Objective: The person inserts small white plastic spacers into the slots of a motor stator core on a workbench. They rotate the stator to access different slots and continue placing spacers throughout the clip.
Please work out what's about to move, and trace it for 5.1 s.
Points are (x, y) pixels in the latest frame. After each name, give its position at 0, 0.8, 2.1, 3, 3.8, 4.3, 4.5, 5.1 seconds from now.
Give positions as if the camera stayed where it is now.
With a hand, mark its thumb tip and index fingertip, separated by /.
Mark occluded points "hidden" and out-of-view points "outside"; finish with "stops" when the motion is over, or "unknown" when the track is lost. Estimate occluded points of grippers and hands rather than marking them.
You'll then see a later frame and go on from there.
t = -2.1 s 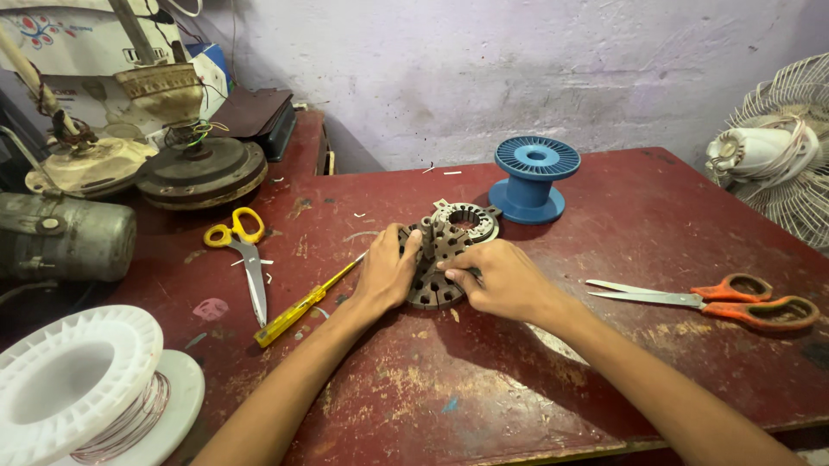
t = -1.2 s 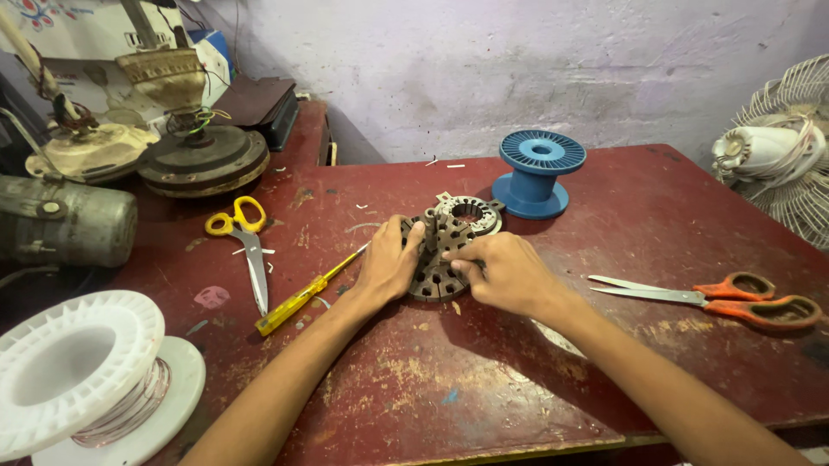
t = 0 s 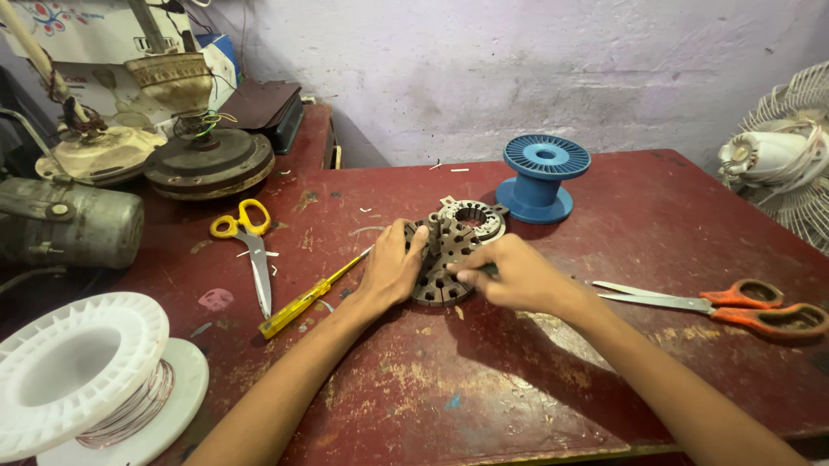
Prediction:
dark green sandpaper piece: (486, 269) (478, 275) (486, 268) (487, 262) (480, 277) (478, 268) (462, 285) (461, 282)
left hand: (422, 227)/(408, 230) (422, 228)/(410, 233) (421, 227)/(408, 229) (422, 226)/(408, 229) (423, 226)/(408, 234) (412, 221)/(410, 227) (410, 220)/(411, 227) (401, 215)/(398, 242)
right hand: (461, 275)/(447, 266) (462, 277)/(448, 269) (461, 270)/(449, 259) (471, 265)/(456, 253) (456, 282)/(446, 275) (468, 274)/(455, 264) (445, 283)/(434, 276) (439, 292)/(425, 283)

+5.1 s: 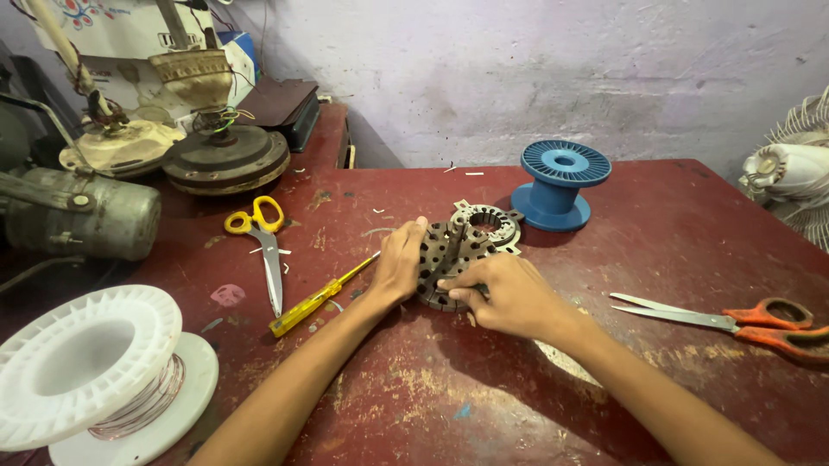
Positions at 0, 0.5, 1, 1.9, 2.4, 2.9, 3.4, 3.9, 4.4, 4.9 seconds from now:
left hand: (417, 218)/(413, 245) (417, 218)/(413, 215) (417, 216)/(409, 248) (422, 220)/(423, 241) (420, 219)/(412, 248) (420, 218)/(409, 247) (421, 221)/(417, 244) (421, 218)/(417, 242) (421, 220)/(420, 239) (422, 219)/(416, 245)
right hand: (454, 298)/(440, 288) (444, 287)/(434, 278) (454, 290)/(437, 279) (456, 297)/(430, 288) (444, 297)/(422, 283) (441, 299)/(425, 286) (466, 287)/(444, 276) (451, 300)/(431, 287) (468, 286)/(444, 273) (466, 297)/(438, 278)

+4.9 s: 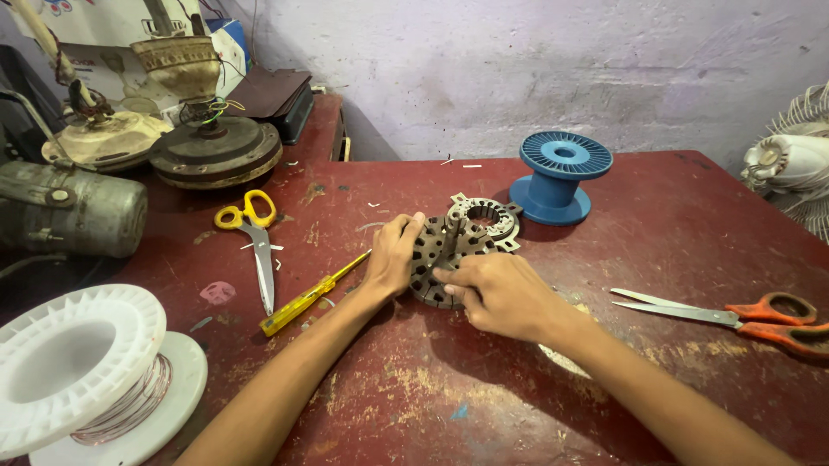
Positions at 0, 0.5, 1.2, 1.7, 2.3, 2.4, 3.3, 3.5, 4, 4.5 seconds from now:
dark green sandpaper piece: hidden (469, 277) hidden hidden hidden hidden hidden hidden hidden (514, 245)
right hand: (462, 294)/(434, 275) (450, 278)/(435, 262) (442, 277)/(436, 262) (441, 273)/(445, 272) (438, 275)/(439, 272) (438, 271)/(442, 276) (434, 280)/(440, 286) (439, 271)/(449, 280) (441, 283)/(447, 288) (496, 242)/(488, 236)

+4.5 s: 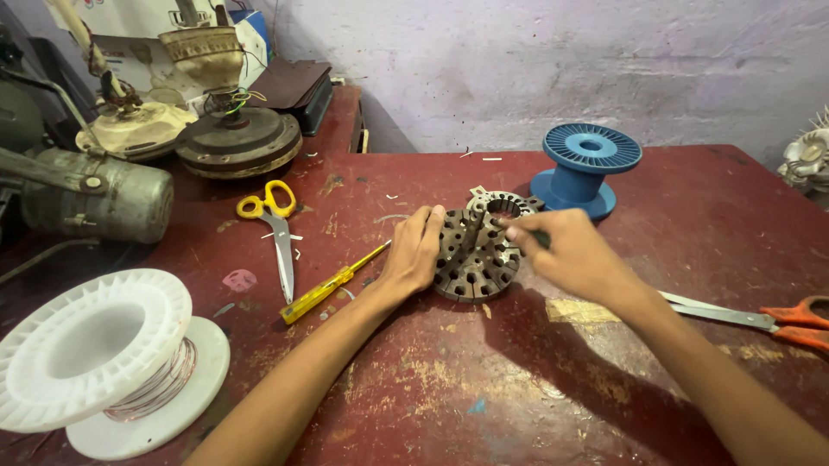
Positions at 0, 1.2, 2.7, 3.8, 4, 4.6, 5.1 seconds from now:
left hand: (437, 208)/(433, 230) (436, 210)/(435, 232) (439, 209)/(435, 225) (442, 208)/(436, 223) (433, 211)/(423, 233) (418, 208)/(416, 220) (428, 215)/(414, 248)
right hand: (518, 234)/(510, 229) (499, 256)/(458, 237) (500, 249)/(462, 239) (497, 270)/(465, 246) (505, 252)/(471, 226) (498, 256)/(466, 234) (498, 268)/(463, 242)

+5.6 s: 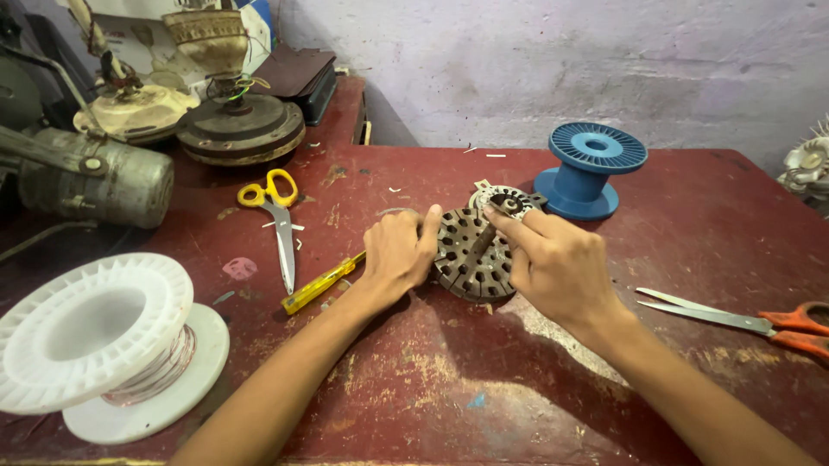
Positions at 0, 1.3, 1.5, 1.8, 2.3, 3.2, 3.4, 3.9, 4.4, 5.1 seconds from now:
dark green sandpaper piece: (505, 229) (503, 265) (472, 257) (475, 264) (480, 264) hidden hidden (514, 274) (472, 258) (466, 253)
left hand: (436, 207)/(415, 246) (433, 217)/(422, 244) (433, 217)/(424, 247) (434, 218)/(423, 247) (438, 221)/(427, 247) (444, 212)/(431, 241) (445, 213)/(433, 238) stops
right hand: (515, 240)/(483, 214) (474, 263)/(457, 242) (472, 274)/(462, 234) (480, 278)/(470, 258) (476, 283)/(462, 263) (474, 285)/(451, 268) (483, 284)/(474, 266) (487, 274)/(466, 258) (471, 273)/(461, 235) (467, 269)/(459, 257)

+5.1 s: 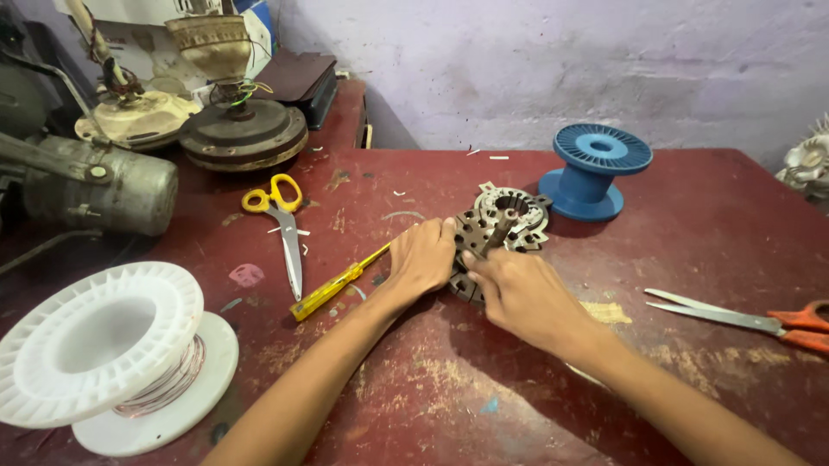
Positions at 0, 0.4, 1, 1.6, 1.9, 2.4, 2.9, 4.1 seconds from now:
dark green sandpaper piece: (477, 260) (483, 263) (486, 267) (476, 263) (479, 266) (478, 267) (515, 296) (489, 280)
right hand: (478, 277)/(469, 264) (487, 279)/(473, 269) (486, 284)/(473, 272) (482, 279)/(466, 266) (478, 279)/(466, 267) (492, 283)/(470, 268) (505, 298)/(469, 278) (485, 288)/(471, 264)

